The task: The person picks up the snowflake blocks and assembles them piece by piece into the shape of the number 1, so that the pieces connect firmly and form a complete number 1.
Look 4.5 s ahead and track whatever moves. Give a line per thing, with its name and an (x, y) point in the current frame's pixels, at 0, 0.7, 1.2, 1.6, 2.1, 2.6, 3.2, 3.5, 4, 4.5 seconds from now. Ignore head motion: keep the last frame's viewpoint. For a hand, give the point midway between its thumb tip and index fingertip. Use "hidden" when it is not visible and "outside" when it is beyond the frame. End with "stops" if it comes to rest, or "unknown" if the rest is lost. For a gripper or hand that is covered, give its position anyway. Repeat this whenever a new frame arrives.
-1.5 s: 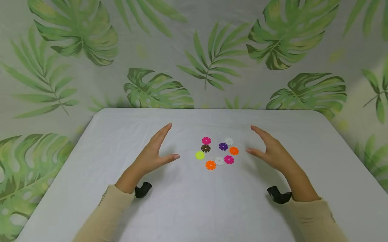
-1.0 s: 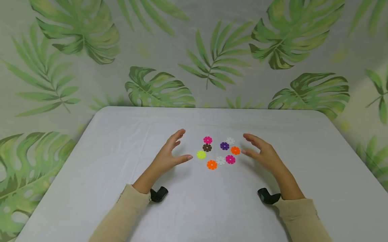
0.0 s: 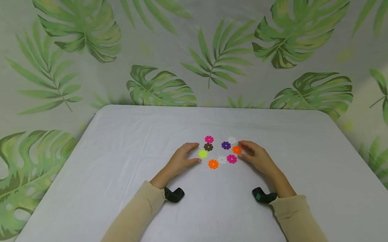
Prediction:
yellow snowflake block: (202, 154) (203, 154) (203, 154) (203, 151) (204, 146) (209, 150) (208, 152) (211, 154) (213, 153) (214, 153)
orange snowflake block: (236, 150) (237, 150) (237, 151) (238, 150) (238, 146) (233, 146) (224, 152) stops
left hand: (202, 152) (205, 153) (205, 153) (205, 151) (205, 147) (212, 151) (214, 153) stops
right hand: (240, 148) (239, 150) (240, 149) (240, 148) (240, 144) (235, 144) (227, 150) stops

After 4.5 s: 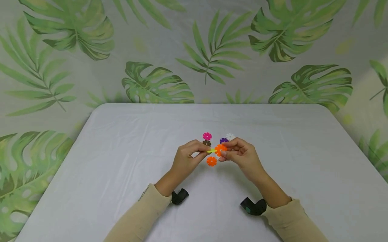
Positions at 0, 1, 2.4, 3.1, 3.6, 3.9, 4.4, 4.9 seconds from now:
yellow snowflake block: (211, 151) (208, 151) (201, 152) (194, 148) stops
orange snowflake block: (221, 151) (217, 150) (208, 150) (201, 145) stops
left hand: (212, 151) (212, 152) (212, 151) (205, 146) stops
right hand: (224, 150) (222, 149) (224, 148) (233, 151) (232, 153) (232, 154) (232, 154) (233, 151)

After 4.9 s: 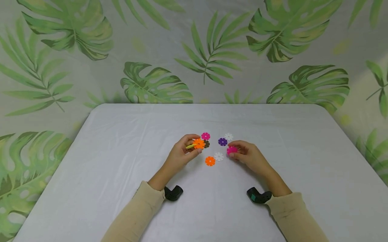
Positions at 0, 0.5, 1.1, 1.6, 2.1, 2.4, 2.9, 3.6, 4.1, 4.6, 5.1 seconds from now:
yellow snowflake block: (191, 146) (192, 147) (195, 150) (198, 153) (199, 153) (199, 154) (200, 153) (201, 155) stops
orange snowflake block: (199, 144) (200, 145) (203, 149) (207, 151) (207, 151) (208, 153) (208, 153) (209, 154) stops
magenta snowflake block: (232, 151) (229, 148) (222, 149) (219, 151) (220, 151) (219, 151) (219, 151) (220, 152) (220, 154) (219, 155) (218, 157)
left hand: (203, 144) (205, 145) (209, 149) (212, 151) (213, 151) (213, 153) (214, 153) (214, 154) (215, 155) stops
right hand: (231, 150) (229, 147) (224, 148) (221, 151) (222, 151) (221, 151) (221, 152) (223, 154) (222, 155) stops

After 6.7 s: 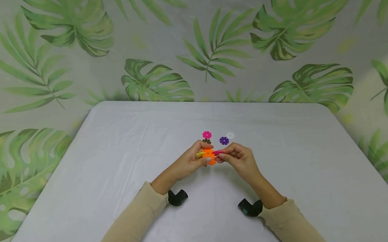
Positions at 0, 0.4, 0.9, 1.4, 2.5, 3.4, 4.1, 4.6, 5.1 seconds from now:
yellow snowflake block: (200, 155) (200, 155) (200, 156) (199, 154) (200, 155) (198, 158) (192, 154) (188, 150) (185, 148)
orange snowflake block: (209, 154) (209, 154) (209, 155) (207, 154) (207, 154) (205, 158) (200, 152) (195, 149) (191, 146)
magenta snowflake block: (219, 153) (218, 153) (218, 154) (217, 153) (216, 153) (213, 156) (207, 150) (202, 147) (199, 144)
left hand: (213, 154) (214, 155) (214, 155) (214, 153) (216, 153) (216, 156) (211, 151) (206, 147) (202, 144)

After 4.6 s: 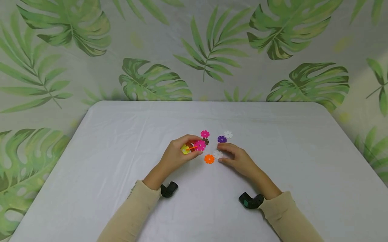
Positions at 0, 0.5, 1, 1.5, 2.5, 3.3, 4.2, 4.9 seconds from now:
yellow snowflake block: (186, 149) (182, 147) (184, 149) (188, 152) (193, 155) stops
orange snowflake block: (193, 148) (189, 146) (191, 147) (195, 150) (199, 154) stops
magenta snowflake block: (199, 146) (196, 143) (198, 145) (202, 150) (207, 153) (207, 153) (207, 155) (206, 156)
left hand: (204, 146) (200, 143) (202, 147) (206, 150) (210, 153) (211, 153) (211, 157) (211, 157)

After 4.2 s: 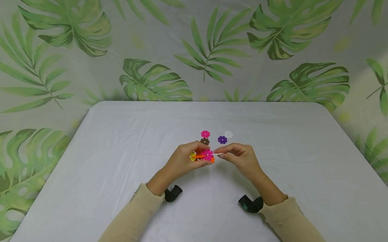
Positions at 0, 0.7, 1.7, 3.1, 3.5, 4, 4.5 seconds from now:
orange snowflake block: (200, 156) (199, 156) (198, 154) (186, 147) stops
magenta snowflake block: (208, 155) (207, 156) (206, 154) (193, 143) stops
white snowflake block: (219, 154) (217, 154) (215, 153) (201, 141) stops
left hand: (212, 156) (211, 157) (211, 156) (202, 141) stops
right hand: (221, 154) (220, 156) (219, 155) (214, 155) (212, 158) (211, 160) (211, 163)

